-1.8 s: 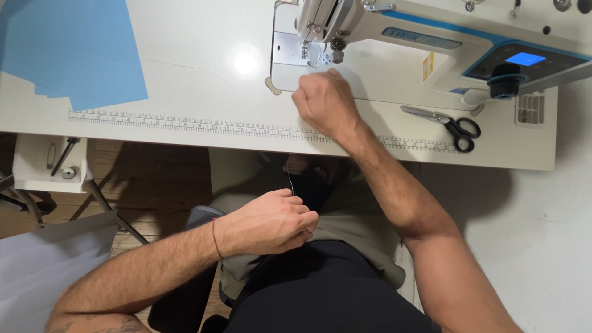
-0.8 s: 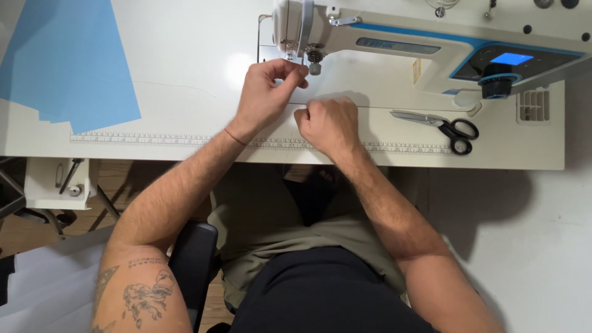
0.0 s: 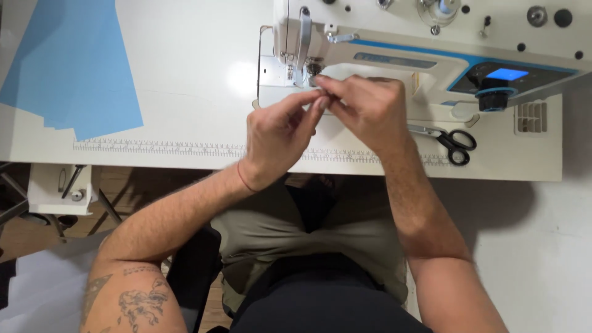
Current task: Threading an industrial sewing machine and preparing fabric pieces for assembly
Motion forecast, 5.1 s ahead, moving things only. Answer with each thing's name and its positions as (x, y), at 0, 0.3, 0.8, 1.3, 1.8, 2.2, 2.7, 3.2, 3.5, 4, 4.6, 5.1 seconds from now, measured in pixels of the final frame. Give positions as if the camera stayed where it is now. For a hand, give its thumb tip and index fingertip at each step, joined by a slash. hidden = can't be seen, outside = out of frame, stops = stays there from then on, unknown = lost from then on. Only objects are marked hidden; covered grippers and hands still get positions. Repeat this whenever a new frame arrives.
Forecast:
thin light blue sewing thread: (326, 94) (320, 93) (316, 92) (322, 92) (339, 77) (378, 201) (376, 276) outside (382, 235) (344, 196) (329, 112) (335, 41)
left hand: (322, 100)/(325, 95) (319, 107)/(322, 103) (308, 112)/(313, 108) (317, 121)/(320, 118) (333, 22)/(337, 35) (367, 50)/(369, 62) (378, 179)/(361, 197) outside (287, 305)/(277, 300) (322, 192)/(304, 222) (307, 118)/(325, 109) (275, 53)/(269, 46)
right hand: (325, 92)/(318, 83) (317, 77)/(310, 72) (322, 55)/(322, 57) (325, 54)/(325, 50) (340, 118)/(346, 123) (389, 293)/(385, 284) (443, 221)/(445, 200) outside/(382, 226) (397, 211)/(405, 201) (453, 201)/(361, 123) (328, 120)/(327, 108) (341, 41)/(341, 38)

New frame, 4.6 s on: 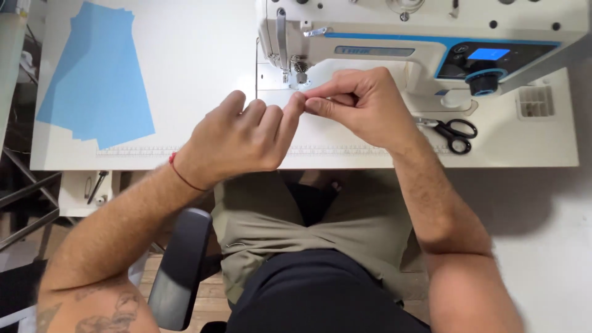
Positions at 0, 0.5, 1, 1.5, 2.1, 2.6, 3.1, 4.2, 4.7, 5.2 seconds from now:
thin light blue sewing thread: (304, 95) (302, 27) (291, 28) (287, 28) (250, 37) (184, 76) (212, 105) (254, 133) (289, 111) (335, 176)
left hand: (281, 100)/(298, 92) (254, 46)/(247, 39) (269, 29)/(263, 20) (270, 29)/(265, 20) (213, 26)/(210, 24) (7, 84)/(22, 114) (154, 143)/(154, 140) (216, 159)/(216, 151) (286, 98)/(291, 96) (267, 93)/(265, 100)
right hand: (306, 105)/(304, 93) (306, 26)/(308, 24) (298, 30)/(297, 27) (293, 20)/(295, 24) (322, 42)/(320, 32) (358, 94)/(352, 90) (264, 86)/(248, 73) (289, 92)/(280, 106) (285, 114)/(280, 126) (342, 185)/(338, 202)

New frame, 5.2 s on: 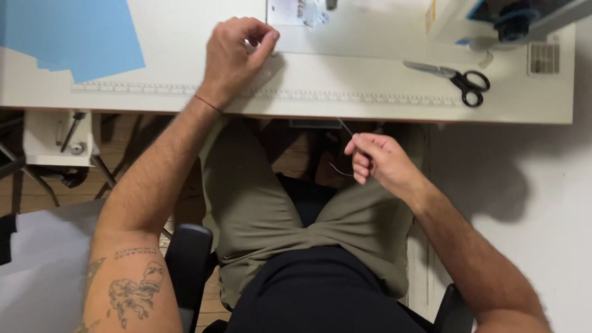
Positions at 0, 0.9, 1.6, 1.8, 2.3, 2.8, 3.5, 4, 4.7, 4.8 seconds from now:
thin light blue sewing thread: (345, 128) (317, 154) (294, 21) (292, 17) (292, 14) (290, 10) (284, 13) (298, 40) (274, 116) (273, 122)
left hand: (273, 30)/(269, 39) (301, 67)/(286, 45) (298, 20)/(298, 29) (296, 10)/(294, 20) (301, 12)/(294, 23) (302, 8)/(293, 23) (281, 10)/(281, 22) (306, 62)/(297, 62) (285, 145)/(283, 145) (281, 147)/(280, 147)
right hand: (352, 138)/(347, 155) (318, 165)/(315, 182) (298, 13)/(298, 14) (300, 9)/(299, 11) (300, 3)/(300, 11) (295, 5)/(300, 8) outside/(296, 5) (316, 39)/(318, 33) (471, 98)/(466, 81) (464, 109)/(467, 89)

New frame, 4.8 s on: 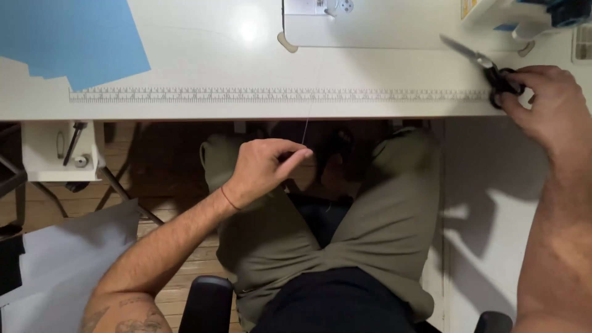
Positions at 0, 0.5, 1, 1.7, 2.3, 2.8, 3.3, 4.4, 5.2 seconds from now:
black-handled scissors: (487, 67) (391, 140) (361, 107) (475, 78) stops
thin light blue sewing thread: (306, 131) (309, 145) (307, 57) (307, 57) (325, 21) outside outside outside (342, 8)
left hand: (308, 154)/(306, 154) (315, 167)/(310, 166) (306, 160)/(301, 159) (206, 132)/(206, 128) (300, 76)/(306, 73) outside outside outside outside
right hand: (501, 102)/(505, 79) (411, 170)/(435, 170) (380, 130)/(415, 118) (497, 97)/(498, 73) (406, 109)/(410, 89) outside/(341, 5) (332, 2)/outside (338, 4)/outside (347, 11)/outside

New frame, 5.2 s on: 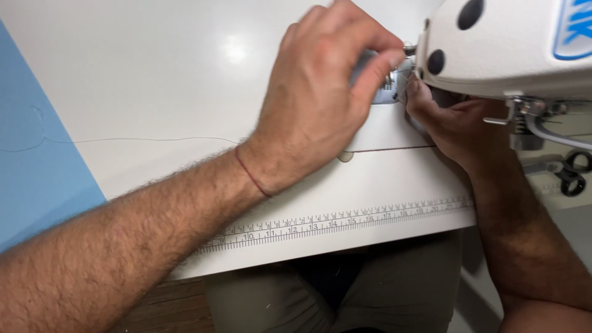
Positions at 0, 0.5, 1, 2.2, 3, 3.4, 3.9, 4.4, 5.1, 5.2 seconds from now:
thin light blue sewing thread: (407, 81) (422, 108) (407, 98) (394, 58) (385, 51) (393, 34) hidden hidden hidden hidden
left hand: (403, 61)/(393, 60) (403, 88)/(370, 120) (383, 155)/(394, 94) (387, 159)/(380, 111) (403, 184)/(378, 128) (393, 187)/(370, 137) (387, 196)/(357, 161) (119, 231)/(50, 204) (87, 314)/(40, 286) outside
right hand: (413, 84)/(427, 57) (449, 152)/(457, 151) (438, 110)/(438, 120) outside outside outside outside (407, 39)/(407, 38) (395, 313)/(380, 227) outside/(263, 324)

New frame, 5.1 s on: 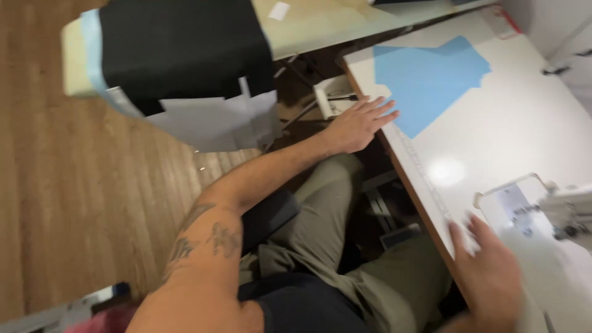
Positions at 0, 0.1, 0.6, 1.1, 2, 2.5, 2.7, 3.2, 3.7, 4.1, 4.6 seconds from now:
white fabric pieces: hidden hidden hidden hidden (221, 117) (221, 117) (221, 117) (215, 118) (179, 132) (205, 123) (227, 147)
left hand: (374, 128)/(397, 112) (363, 145)/(375, 124) (258, 126)/(256, 109) (285, 123)/(285, 105) (130, 209)/(129, 205) (20, 322)/(27, 321) outside outside outside outside (127, 230)/(112, 216)
right hand: (453, 225)/(471, 218) (411, 189)/(432, 170) (398, 137)/(412, 125) (415, 132)/(422, 122) (424, 122)/(454, 110) unknown

